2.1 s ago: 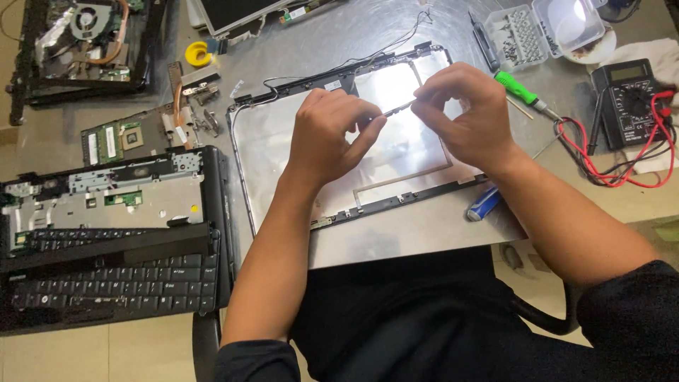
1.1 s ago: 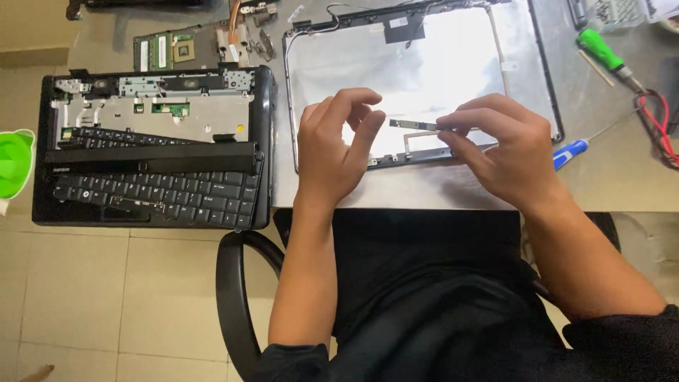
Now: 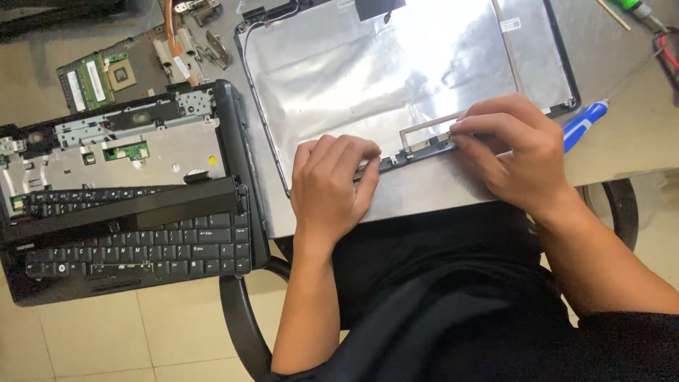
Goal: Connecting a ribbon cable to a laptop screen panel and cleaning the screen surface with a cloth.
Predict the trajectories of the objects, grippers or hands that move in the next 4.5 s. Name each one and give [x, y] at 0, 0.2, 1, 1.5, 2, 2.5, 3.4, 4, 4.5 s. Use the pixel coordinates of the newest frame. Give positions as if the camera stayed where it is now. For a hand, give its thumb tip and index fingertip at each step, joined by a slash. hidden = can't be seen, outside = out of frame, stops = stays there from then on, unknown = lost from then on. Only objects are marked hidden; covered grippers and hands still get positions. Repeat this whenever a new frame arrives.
small narrow webcam circuit board: [430, 142] [440, 133] outside outside [432, 6] [228, 39] [236, 50] [240, 57] [240, 57]
left hand: [374, 157]/[374, 159] [375, 152]/[374, 155] [388, 130]/[375, 131] [389, 126]/[373, 103] [377, 138]/[371, 112] [375, 144]/[364, 119] [376, 143]/[367, 120] [386, 150]/[379, 127] [419, 156]/[394, 114]
right hand: [453, 132]/[459, 126] [462, 124]/[468, 114] outside outside outside outside [221, 18]/[213, 15] [562, 10]/[563, 12] [598, 94]/[592, 79]

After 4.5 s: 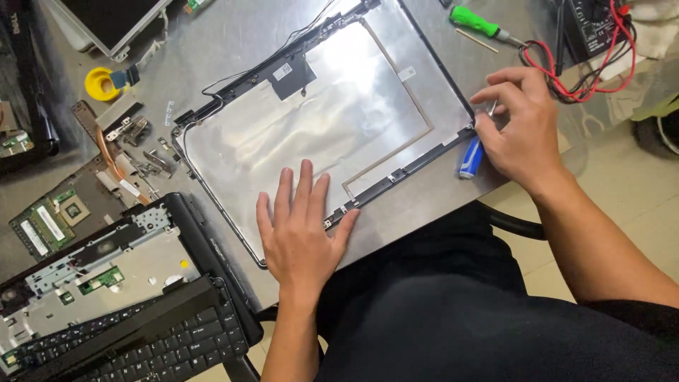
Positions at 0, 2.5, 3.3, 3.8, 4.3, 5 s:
black laptop keyboard: [149, 350] [135, 356] [126, 346] stops
long black plastic hinge cover strip: [122, 334] [123, 336] [98, 329] stops
left hand: [356, 205]/[325, 176] [163, 341]/[119, 323] [130, 322]/[91, 313] [183, 336]/[124, 326] [322, 247]/[298, 224] [319, 255]/[298, 237]
right hand: [482, 112]/[473, 102] [390, 119]/[389, 112] [379, 179]/[376, 164] [400, 147]/[399, 132] [362, 67]/[353, 44] [148, 14]/[158, 13]

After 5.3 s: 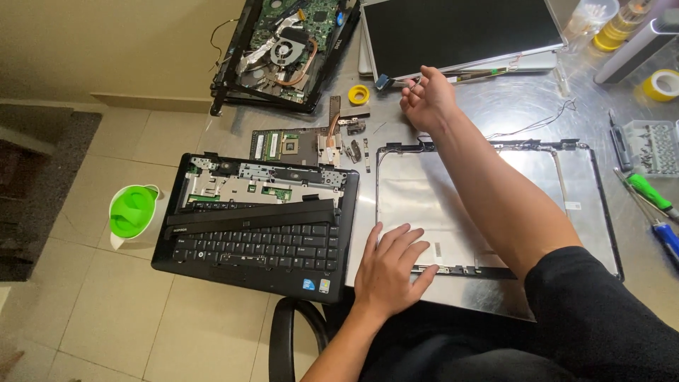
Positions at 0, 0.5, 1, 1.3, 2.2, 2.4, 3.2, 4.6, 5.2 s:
LCD screen panel with attached cables: [459, 32] [461, 34] [467, 42] [458, 58] [478, 287] [505, 319] outside [548, 337] [579, 358]
left hand: [435, 266]/[427, 247] [435, 264]/[426, 247] [436, 264]/[429, 245] [438, 265]/[430, 247] [422, 339]/[412, 294] [426, 356]/[424, 308] outside/[426, 363] [446, 358]/[460, 356] [458, 368]/[464, 356]
right hand: [422, 70]/[416, 73] [419, 67]/[419, 79] [431, 70]/[437, 72] [435, 86]/[438, 94] [505, 340]/[488, 305] [524, 381]/[499, 344] outside outside outside

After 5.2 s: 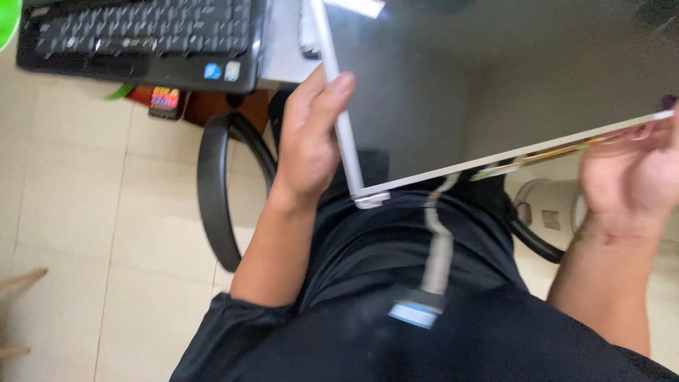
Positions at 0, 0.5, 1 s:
LCD screen panel with attached cables: [499, 74] [417, 61] [404, 88]
right hand: [668, 109]/[657, 107] [608, 94]/[606, 109] [622, 58]/[644, 32]

